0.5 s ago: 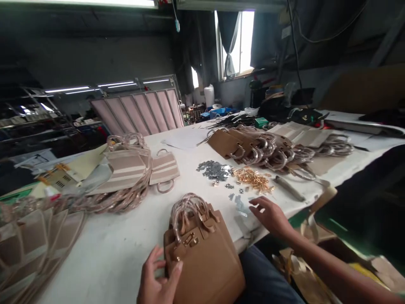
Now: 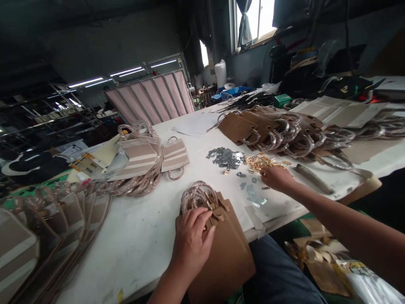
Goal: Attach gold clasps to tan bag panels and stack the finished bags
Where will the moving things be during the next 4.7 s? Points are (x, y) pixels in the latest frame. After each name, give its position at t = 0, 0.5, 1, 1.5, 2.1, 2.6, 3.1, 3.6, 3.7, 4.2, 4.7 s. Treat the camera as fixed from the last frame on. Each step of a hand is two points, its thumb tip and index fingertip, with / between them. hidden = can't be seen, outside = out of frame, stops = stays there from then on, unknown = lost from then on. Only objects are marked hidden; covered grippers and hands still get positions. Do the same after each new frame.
tan bag panel with handles: (216, 247) (215, 248) (214, 247) (213, 250) (209, 260) (213, 257) (214, 259) stops
small gold clasp piece: hidden hidden hidden (236, 219) (216, 237) (224, 217) (226, 221) (227, 220) (227, 220) (225, 221) (227, 223)
left hand: (208, 226)/(213, 215) (216, 219)/(218, 218) (218, 223)/(215, 221) (217, 219)/(215, 220) (223, 220)/(222, 211) (213, 226)/(209, 215) (216, 226)/(210, 216) (218, 225)/(214, 219) (217, 225)/(214, 221) (217, 225)/(214, 225) (216, 224)/(210, 222)
right hand: (263, 177)/(262, 178) (254, 203)/(253, 206) (248, 216)/(242, 214) (241, 224)/(237, 227) (221, 241)/(214, 241) (229, 219)/(228, 220) (230, 226)/(229, 224) (232, 229)/(231, 225) (232, 230)/(227, 220) (233, 230)/(226, 227) (232, 230)/(230, 225)

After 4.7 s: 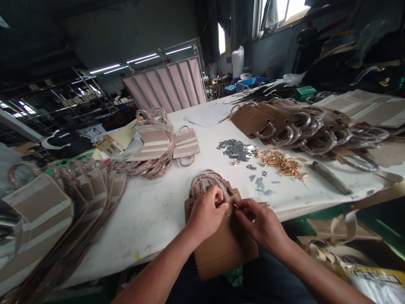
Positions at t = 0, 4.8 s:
tan bag panel with handles: (221, 235) (213, 210)
left hand: (225, 205)/(219, 203) (126, 174)/(129, 174)
right hand: (239, 212)/(237, 208) (146, 168)/(142, 163)

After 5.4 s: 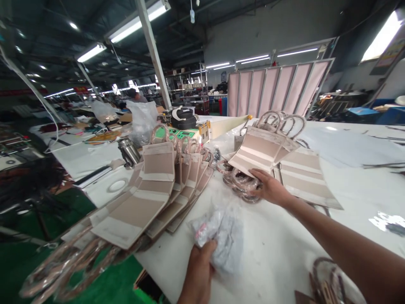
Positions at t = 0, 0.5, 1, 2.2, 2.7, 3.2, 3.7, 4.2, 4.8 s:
clear plastic bag: (220, 236) (252, 271) (297, 213) (371, 231) outside (245, 237) (231, 212) stops
white tissue paper bundle: (212, 226) (253, 250) (316, 199) outside outside outside (366, 245) (366, 245) (354, 229)
white tissue paper bundle: (228, 249) (263, 296) (328, 239) outside outside outside (403, 245) outside outside
left hand: (217, 241)/(212, 230) (239, 262)/(240, 236) (287, 208)/(278, 191) outside outside (232, 198)/(225, 196) (323, 250)/(321, 236) (263, 237)/(265, 232) (338, 234)/(335, 218)
right hand: (250, 190)/(249, 172) (290, 256)/(279, 253) (352, 221)/(331, 208) outside outside outside outside outside outside

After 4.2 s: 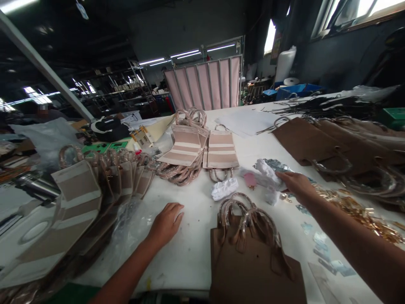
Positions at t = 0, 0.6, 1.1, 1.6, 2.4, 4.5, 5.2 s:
white tissue paper bundle: (225, 188) (229, 180) (236, 170) (238, 172) (235, 172) (250, 170) (262, 165)
white tissue paper bundle: (269, 180) (264, 180) (267, 181) (270, 191) stops
left hand: (183, 212)/(187, 207) (229, 187)/(228, 177) (234, 167)/(240, 170) (237, 168)/(239, 167) (232, 165)/(237, 166) (247, 182)/(248, 176) (256, 169)/(252, 171)
right hand: (275, 173)/(276, 180) (264, 174)/(266, 179) (264, 167)/(268, 173) (245, 170)/(243, 164) (237, 173)/(243, 178) (250, 170)/(254, 160) (266, 152)/(266, 152)

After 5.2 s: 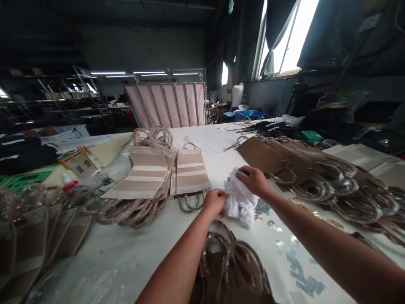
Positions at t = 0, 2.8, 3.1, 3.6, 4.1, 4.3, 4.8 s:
white tissue paper bundle: (236, 190) hidden (224, 178) (202, 165) (198, 218) (196, 238) (201, 259)
white tissue paper bundle: (247, 214) (247, 214) (247, 214) (243, 205) (247, 201) (243, 201) (239, 191)
right hand: (237, 174)/(238, 174) (224, 191)/(229, 174) (216, 205)/(217, 193) (235, 197)/(236, 194) (245, 192)/(246, 194) (241, 198)/(241, 188) (239, 186)/(233, 188)

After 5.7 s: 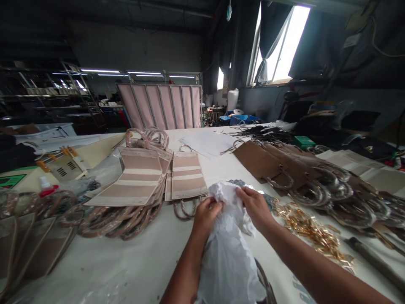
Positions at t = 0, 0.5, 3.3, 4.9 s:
white tissue paper bundle: (227, 262) (239, 257) (216, 275) (204, 247)
white tissue paper bundle: (232, 200) (243, 190) (221, 213) (223, 215)
left hand: (222, 202)/(219, 199) (239, 199)/(234, 203) (218, 213)/(218, 209) (200, 210)/(200, 206)
right hand: (237, 189)/(238, 198) (239, 170)/(238, 179) (222, 183)/(230, 191) (224, 198)/(224, 197)

